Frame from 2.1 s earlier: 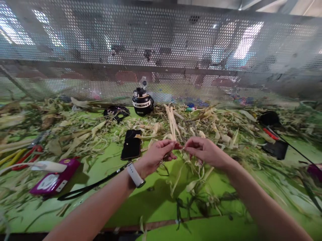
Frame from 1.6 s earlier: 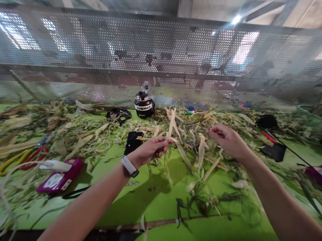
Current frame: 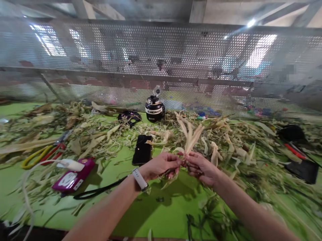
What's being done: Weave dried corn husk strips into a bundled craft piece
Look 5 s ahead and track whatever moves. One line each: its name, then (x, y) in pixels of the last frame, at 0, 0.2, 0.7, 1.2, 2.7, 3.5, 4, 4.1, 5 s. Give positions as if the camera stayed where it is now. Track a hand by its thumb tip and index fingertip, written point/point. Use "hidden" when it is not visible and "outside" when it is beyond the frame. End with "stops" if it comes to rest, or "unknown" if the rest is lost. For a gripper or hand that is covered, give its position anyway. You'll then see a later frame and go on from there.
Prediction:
bundle of dried corn husk strips: (186, 153) (186, 154) (187, 157) (177, 151) (180, 162) (184, 165) (176, 142) (173, 141) (199, 181)
left hand: (187, 163)/(181, 170) (186, 160)/(180, 168) (183, 161)/(180, 167) (177, 156)/(175, 157) (184, 162)/(181, 166) (185, 168)/(181, 175) (174, 150)/(174, 152) (173, 146)/(172, 147) (186, 176)/(192, 182)
right hand: (184, 155)/(184, 158) (185, 153)/(188, 161) (187, 152)/(187, 159) (186, 158)/(188, 162) (185, 162)/(185, 165) (204, 152)/(207, 155) (183, 162)/(185, 165) (182, 166)/(184, 170) (186, 143)/(185, 146)

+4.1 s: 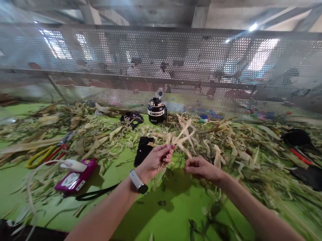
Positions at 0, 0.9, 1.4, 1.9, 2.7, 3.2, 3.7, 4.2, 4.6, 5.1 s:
bundle of dried corn husk strips: (175, 143) (202, 185) (176, 146) (187, 158) (174, 144) (175, 147) (168, 142) (168, 143) (173, 145) (175, 147)
left hand: (175, 149)/(174, 150) (189, 180)/(195, 186) (171, 148)/(172, 155) (177, 165)/(181, 167) (176, 147)/(174, 152) (177, 150)/(175, 153) (168, 144)/(167, 146) (170, 146)/(169, 146) (176, 150)/(174, 150) (176, 151)/(176, 150)
right hand: (184, 170)/(187, 173) (189, 146)/(187, 149) (189, 171)/(185, 176) (208, 162)/(203, 165) (185, 171)/(185, 177) (206, 158)/(189, 166) (194, 182)/(187, 180) (198, 159)/(195, 160) (176, 157)/(177, 152) (173, 158)/(177, 162)

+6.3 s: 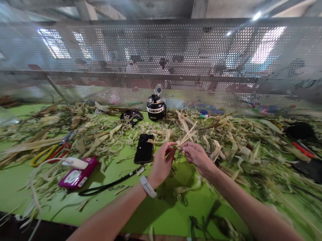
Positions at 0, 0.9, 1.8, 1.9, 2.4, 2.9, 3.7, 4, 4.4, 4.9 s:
bundle of dried corn husk strips: (179, 145) (177, 171) (182, 161) (183, 162) (179, 169) (181, 175) (179, 177) (179, 178) (173, 174) (174, 173)
left hand: (175, 151)/(177, 145) (186, 162)/(182, 164) (184, 162)/(187, 161) (184, 160)/(185, 159) (185, 167)/(181, 163) (188, 171)/(184, 175) (181, 177)/(182, 174) (181, 177)/(180, 175) (175, 172)/(177, 172) (174, 175)/(177, 176)
right hand: (181, 149)/(182, 152) (184, 151)/(184, 153) (181, 152)/(182, 155) (180, 152)/(183, 155) (185, 154)/(193, 155) (176, 151)/(182, 155) (174, 160)/(180, 163) (176, 155)/(180, 159) (172, 161)/(177, 164) (173, 158)/(178, 162)

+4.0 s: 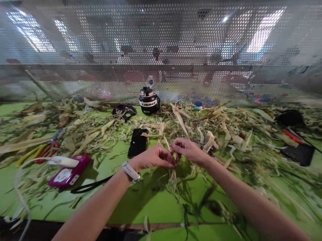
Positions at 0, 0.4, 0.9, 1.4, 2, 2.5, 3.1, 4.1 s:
bundle of dried corn husk strips: (173, 169) (167, 166) stops
left hand: (174, 169)/(174, 167) (169, 164)/(171, 164) (168, 167)/(171, 167) (169, 170)/(171, 169) (166, 164)/(171, 164) stops
right hand: (169, 147)/(174, 151) (165, 154)/(172, 156) (167, 150)/(172, 154) (165, 152)/(172, 155) (167, 149)/(172, 150) (173, 160)/(168, 160) (173, 162)/(167, 162) (175, 160)/(168, 162)

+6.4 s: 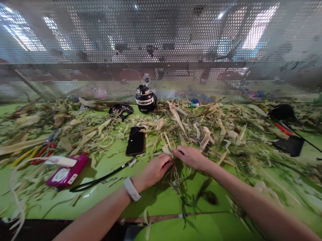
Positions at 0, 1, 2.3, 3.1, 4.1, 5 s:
left hand: (172, 162)/(172, 166) (172, 162)/(170, 168) (169, 165)/(163, 173) (169, 158)/(173, 157) (171, 156)/(168, 152) (171, 156)/(168, 153)
right hand: (173, 151)/(178, 158) (175, 149)/(179, 155) (178, 149)/(182, 157) (176, 151)/(180, 157) (178, 160)/(173, 152) (177, 160)/(176, 160)

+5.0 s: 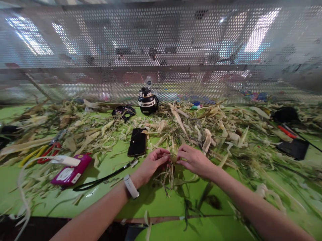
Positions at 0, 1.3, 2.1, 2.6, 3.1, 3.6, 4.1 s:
left hand: (172, 157)/(169, 154) (170, 163)/(171, 155) (168, 164)/(170, 158) (170, 158)/(169, 153) (169, 162)/(169, 156) (167, 161)/(169, 156) (165, 155)/(165, 156)
right hand: (177, 162)/(177, 161) (176, 164)/(176, 166) (173, 172)/(174, 173) (173, 167)/(174, 169) (173, 170)/(173, 172) stops

